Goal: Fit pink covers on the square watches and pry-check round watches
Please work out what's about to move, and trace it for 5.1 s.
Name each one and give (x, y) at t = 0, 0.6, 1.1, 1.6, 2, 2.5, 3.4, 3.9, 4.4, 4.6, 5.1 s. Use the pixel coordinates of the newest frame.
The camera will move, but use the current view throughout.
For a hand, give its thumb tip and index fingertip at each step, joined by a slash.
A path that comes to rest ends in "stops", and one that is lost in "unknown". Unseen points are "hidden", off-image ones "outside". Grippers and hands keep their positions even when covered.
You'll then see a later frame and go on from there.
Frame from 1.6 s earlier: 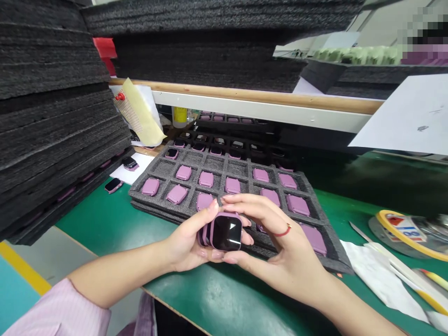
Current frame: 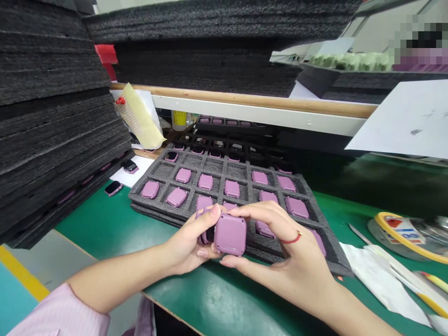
pink square watch: (230, 235) (238, 166) (237, 172) stops
pink square watch: (211, 233) (207, 220) (220, 225) (223, 229) (223, 230) (224, 232) (228, 237) (234, 197) (212, 166) stops
pink square watch: (204, 236) (199, 229) (204, 231) (205, 233) (205, 235) (205, 236) (207, 239) (210, 236) (216, 232) (222, 230) (225, 229)
left hand: (227, 205)/(230, 225) (219, 197)/(222, 213) (218, 194)/(235, 220) (217, 196)/(235, 222) (218, 195)/(244, 223) (222, 199)/(242, 225) (222, 202)/(232, 230) (225, 200)/(229, 224) (225, 198)/(232, 233) (222, 195)/(245, 229) (224, 198)/(239, 223)
right hand: (223, 251)/(231, 214) (232, 173)/(235, 166) (227, 216)/(231, 195) (245, 221)/(248, 231) (216, 253)/(223, 208) (258, 224)/(259, 212) (218, 248)/(224, 217) (225, 206)/(228, 184) (220, 148)/(219, 146) (225, 178)/(224, 171) (230, 231)/(233, 236)

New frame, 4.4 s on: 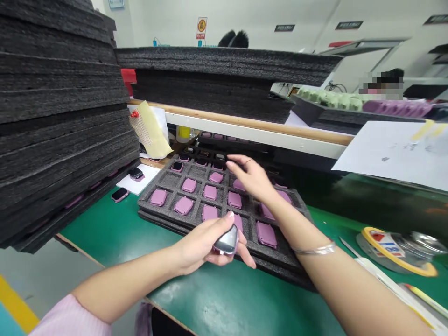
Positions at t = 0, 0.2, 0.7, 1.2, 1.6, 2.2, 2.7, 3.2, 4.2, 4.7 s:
pink square watch: (226, 239) (232, 237) (235, 236) (237, 237) (237, 236) (239, 243) (238, 206) (195, 170) (197, 172) (198, 172)
left hand: (237, 207)/(242, 240) (235, 204)/(253, 236) (236, 207)/(248, 231) (238, 207)/(257, 230) (234, 205)/(249, 233) (237, 209)/(243, 233) (230, 202)/(234, 226) (240, 210)/(239, 241) (249, 233)/(244, 249) (244, 253)/(248, 252)
right hand: (227, 162)/(225, 160) (236, 189)/(234, 183) (241, 237)/(246, 241) (290, 207)/(302, 202) (270, 254)/(248, 250) (231, 253)/(235, 222) (233, 214)/(233, 196) (188, 168)/(190, 162) (182, 157)/(182, 153) (199, 161)/(199, 158)

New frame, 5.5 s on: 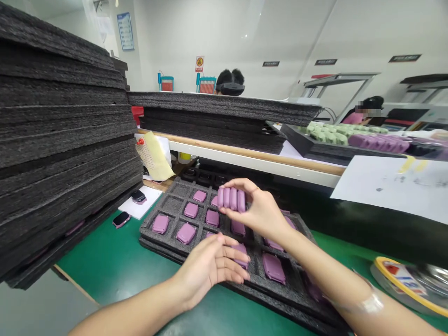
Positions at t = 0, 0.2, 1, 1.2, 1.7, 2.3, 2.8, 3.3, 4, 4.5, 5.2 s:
pink square watch: (242, 201) (263, 257) (280, 279) (280, 280) (272, 285) (267, 289) (268, 287) (268, 287) (275, 284) (277, 284) (278, 285)
pink square watch: (234, 199) (251, 253) (268, 274) (267, 276) (260, 279) (255, 286) (257, 284) (257, 285) (263, 279) (264, 280) (266, 281)
pink square watch: (227, 198) (240, 248) (257, 269) (255, 271) (248, 274) (243, 285) (247, 288) (247, 284) (250, 274) (253, 276) (254, 272)
pink square watch: (221, 197) (230, 246) (245, 265) (244, 267) (237, 270) (231, 285) (235, 289) (234, 290) (238, 271) stops
left hand: (230, 230)/(237, 245) (228, 229)/(245, 241) (247, 250)/(259, 264) (246, 249)/(258, 261) (278, 314)/(271, 278) (270, 308)/(269, 270) (271, 296)/(279, 279) (265, 294)/(280, 281) (285, 323)/(275, 286) (281, 322)/(275, 292) (269, 287)/(263, 273)
right hand: (223, 208)/(225, 188) (231, 261)/(238, 226) (238, 281)/(257, 225) (237, 281)/(258, 227) (235, 289)/(254, 231) (281, 256)/(254, 221) (249, 298)/(227, 231) (233, 300)/(226, 231) (236, 297)/(258, 224) (238, 300)/(261, 224) (237, 286)/(258, 224)

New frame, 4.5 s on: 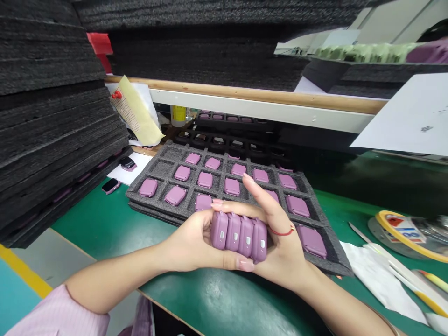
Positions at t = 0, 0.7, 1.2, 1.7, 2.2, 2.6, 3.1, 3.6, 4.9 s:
pink square watch: (260, 240) (261, 241) (250, 244) (243, 236) (245, 243) (248, 237) (242, 234) (231, 222) (228, 232)
pink square watch: (246, 236) (248, 237) (237, 235) (231, 233) (233, 240) (237, 235) (231, 230) (215, 222) (209, 230)
pink square watch: (234, 232) (236, 229) (225, 232) (219, 232) (220, 240) (226, 236) (219, 228) (205, 222) (201, 230)
pink square watch: (220, 230) (221, 227) (213, 231) (208, 231) (208, 241) (213, 241) (208, 225) (197, 221) (194, 226)
left hand: (259, 274)/(258, 247) (250, 243)/(248, 229) (251, 246)/(253, 228) (257, 267)/(250, 219) (250, 261)/(250, 229) (250, 261)/(253, 212) (255, 256)/(253, 216) (220, 210)/(238, 213) (209, 211)/(242, 218)
right hand: (217, 255)/(248, 177) (218, 242)/(245, 176) (214, 250)/(238, 184) (223, 295)/(241, 186) (262, 203)/(228, 181) (207, 256)/(222, 180) (212, 240)/(227, 181) (229, 232)/(238, 230) unknown

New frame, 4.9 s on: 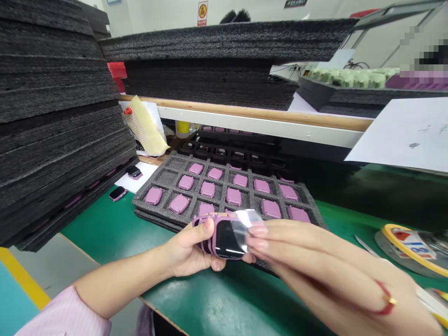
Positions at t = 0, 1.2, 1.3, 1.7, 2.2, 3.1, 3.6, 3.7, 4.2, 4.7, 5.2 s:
pink square watch: (230, 239) (235, 188) (210, 181) (166, 177) stops
pink square watch: (211, 236) (230, 239) (233, 250) (235, 258) (220, 232) (223, 240) (223, 239) (224, 239) (226, 243) (225, 238) (199, 175)
pink square watch: (204, 235) (214, 237) (216, 242) (215, 248) (203, 236) (207, 239) (206, 238) (207, 239) (209, 236) (205, 240) (211, 249)
pink square watch: (197, 231) (204, 230) (205, 236) (205, 243) (197, 239) (201, 241) (200, 240) (201, 240) (202, 232) (200, 230) (200, 234)
left hand: (212, 217)/(243, 226) (224, 228)/(245, 225) (230, 246)/(249, 237) (231, 260)/(252, 259) (209, 200)/(229, 231) (212, 206)/(239, 233) (217, 207)/(232, 232) (217, 208)/(231, 231) (223, 213)/(228, 237) (218, 209)/(236, 239) (227, 225)/(231, 235)

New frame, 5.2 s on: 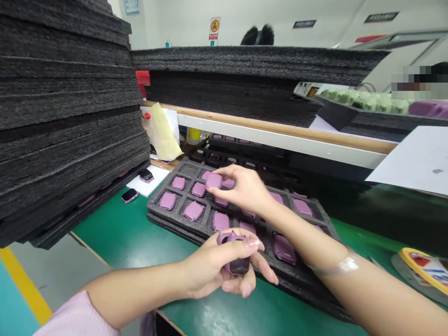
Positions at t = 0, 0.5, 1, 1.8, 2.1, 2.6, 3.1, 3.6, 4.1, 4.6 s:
pink square watch: (214, 182) (187, 168) stops
pink square watch: (239, 261) (245, 255) (242, 242) (246, 247) (246, 247) (247, 247) (248, 246) (248, 251) (257, 201) (275, 182)
pink square watch: (226, 245) (229, 258) (224, 248) (228, 249) (228, 249) (228, 249) (229, 250) (229, 252) (235, 239) (241, 257)
left hand: (260, 238)/(258, 248) (247, 217)/(264, 254) (240, 208)/(254, 240) (239, 212)/(263, 242) (242, 212)/(267, 243) (241, 211)/(258, 246) (243, 211)/(262, 245) (245, 212)/(259, 253) (273, 241)/(246, 241) (256, 219)/(261, 262)
right hand: (210, 189)/(213, 177) (193, 165)/(192, 167) (243, 253)/(250, 250) (238, 264)/(244, 227) (238, 269)/(244, 222) (282, 269)/(265, 260) (267, 280)/(250, 265) (239, 264)/(246, 229) (252, 205)/(255, 197) (282, 174)/(275, 170)

